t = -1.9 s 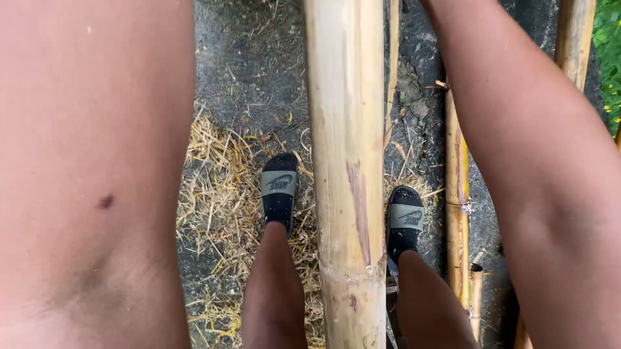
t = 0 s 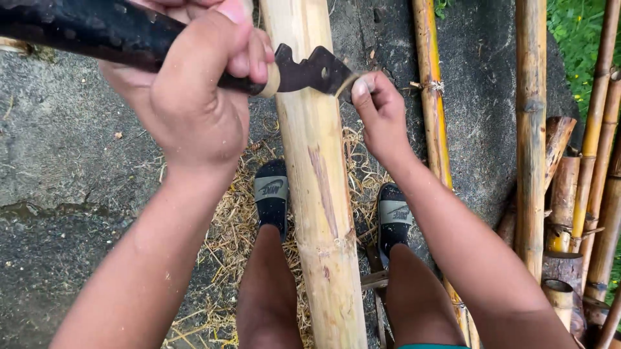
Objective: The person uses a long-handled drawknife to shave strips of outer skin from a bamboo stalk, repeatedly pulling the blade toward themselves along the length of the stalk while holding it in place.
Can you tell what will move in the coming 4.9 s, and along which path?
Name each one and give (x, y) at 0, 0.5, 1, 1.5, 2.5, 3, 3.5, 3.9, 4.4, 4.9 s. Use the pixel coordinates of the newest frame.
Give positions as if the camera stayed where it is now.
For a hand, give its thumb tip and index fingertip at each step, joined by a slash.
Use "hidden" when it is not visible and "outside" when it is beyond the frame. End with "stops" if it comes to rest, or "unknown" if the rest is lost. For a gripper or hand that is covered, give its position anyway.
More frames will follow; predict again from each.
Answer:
long black-handled knife: (194, 56) (214, 139) (235, 24) (197, 51) (208, 181) (198, 207) (228, 265) (414, 345) (383, 278) (379, 274)
thick pale shaved bamboo stalk: (324, 228) (324, 228) (324, 228) (324, 228) (324, 228) (324, 228) (324, 228) (324, 228) (298, 212) (302, 205)
left hand: outside/(223, 10) (247, 90)/(233, 87) unknown
right hand: (355, 82)/(355, 88) (365, 123)/(362, 126) (363, 69)/(363, 76) (352, 83)/(351, 89) (353, 145)/(355, 147) (346, 161)/(352, 165) (381, 195)/(385, 180) (406, 266)/(377, 272) (386, 226)/(390, 241) (377, 222)/(380, 235)

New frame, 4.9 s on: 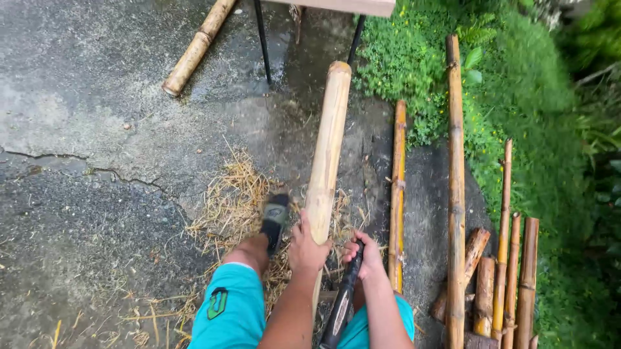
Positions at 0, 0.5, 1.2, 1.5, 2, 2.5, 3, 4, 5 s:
long black-handled knife: (352, 271) (353, 262) (343, 260) (342, 261) (347, 244) (353, 247) (351, 247) (348, 244) (366, 207)
left hand: (329, 244)/(298, 209) (331, 245)/(301, 215) (332, 235)/(303, 216) (332, 235)/(302, 217) (329, 231)/(303, 218) (331, 249)/(300, 224) (329, 259)/(297, 234) (332, 260)/(300, 234) (334, 262)/(302, 237)
right hand: (356, 233)/(357, 241) (357, 234)/(358, 243) (340, 229)/(342, 239) (338, 229)/(340, 239) (348, 227)/(342, 233) (359, 224)/(345, 227) (355, 227)/(347, 233) (348, 226)/(344, 232) (345, 205)/(360, 216)

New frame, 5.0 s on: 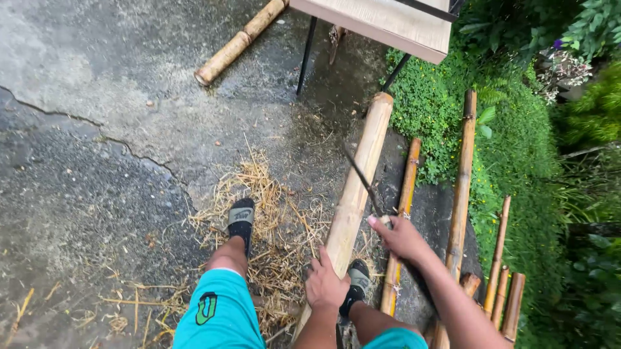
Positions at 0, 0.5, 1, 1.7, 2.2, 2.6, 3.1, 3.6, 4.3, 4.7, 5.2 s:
long black-handled knife: (390, 228) (421, 241) (421, 216) (374, 256) (377, 277) (364, 276) (363, 274) stops
left hand: (346, 277)/(317, 247) (349, 279)/(318, 248) (347, 278)/(317, 247) (349, 276)/(318, 248) (347, 262)/(319, 249) (347, 264)/(318, 249) (346, 264)/(318, 249) (347, 264)/(318, 249) (346, 264)/(318, 249) (345, 264)/(318, 249) (336, 262)/(322, 248)
right hand: (371, 222)/(382, 236) (368, 241)/(399, 237) (374, 216)/(404, 218) (361, 243)/(365, 249) (370, 266)/(369, 270) (352, 269)/(355, 275) (351, 270)/(356, 272) (351, 267)/(353, 272) (350, 266)/(353, 269) (349, 266)/(353, 267) (368, 261)/(353, 260)

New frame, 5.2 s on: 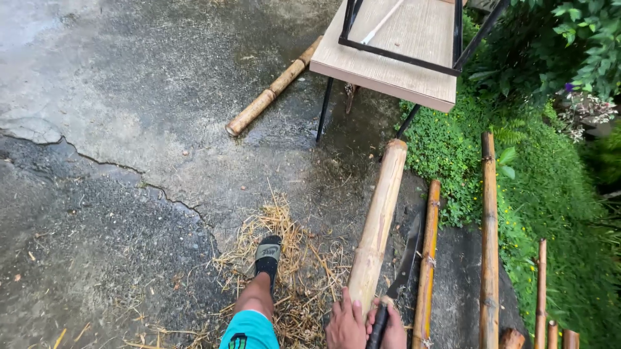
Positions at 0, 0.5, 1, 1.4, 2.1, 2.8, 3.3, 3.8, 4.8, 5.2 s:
long black-handled knife: (383, 310) (383, 314) (369, 278) (374, 283) (330, 227) (358, 178) (355, 177) (352, 174) (326, 266) (338, 216)
thick pale shaved bamboo stalk: (369, 256) (366, 255) (371, 279) stops
left hand: (356, 301)/(341, 286) (350, 287)/(350, 284) (386, 263)/(385, 276) (400, 281)/(382, 283) (362, 228)/(348, 236) (370, 171)/(363, 178) unknown
right hand: (389, 301)/(374, 300) (372, 304)/(374, 313) (369, 314)/(379, 295) (466, 290)/(477, 285) (399, 207)/(408, 223) unknown

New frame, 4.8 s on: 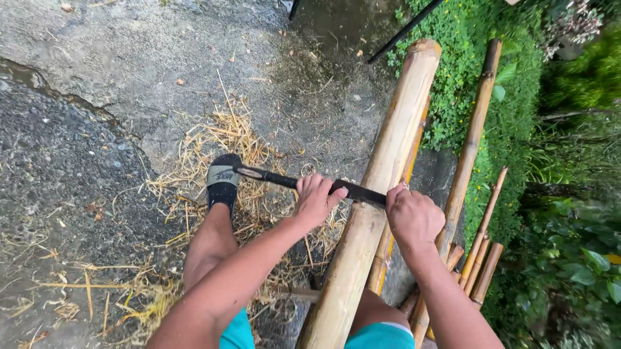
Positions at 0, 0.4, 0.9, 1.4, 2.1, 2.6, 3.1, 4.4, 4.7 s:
long black-handled knife: (320, 186) (338, 119) (347, 93) (356, 68) (317, 173) (339, 112) (360, 54) hidden (356, 66)
left hand: (345, 191)/(333, 187) (361, 120)/(349, 116) (382, 55)/(367, 51) (380, 66)/(365, 64) (340, 176)/(328, 173) unknown
right hand: (400, 182)/(402, 207) (418, 99)/(426, 123) unknown

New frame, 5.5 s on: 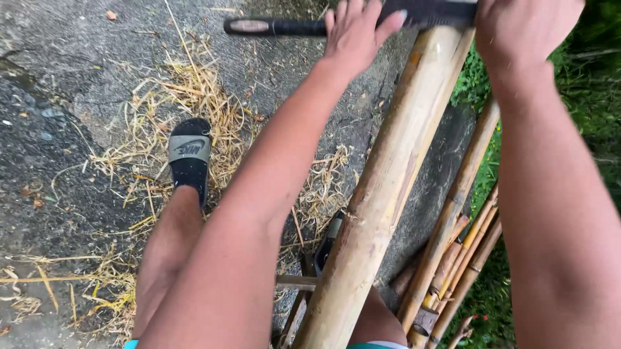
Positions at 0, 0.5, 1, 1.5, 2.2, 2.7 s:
long black-handled knife: (359, 19) (341, 89) (307, 174) (330, 102) (301, 181) (292, 233)
left hand: (399, 25)/(379, 11) (377, 94)/(360, 86) (339, 183)/(324, 168) (369, 117)/(350, 103) (333, 189)/(319, 175) (327, 225)/(316, 211)

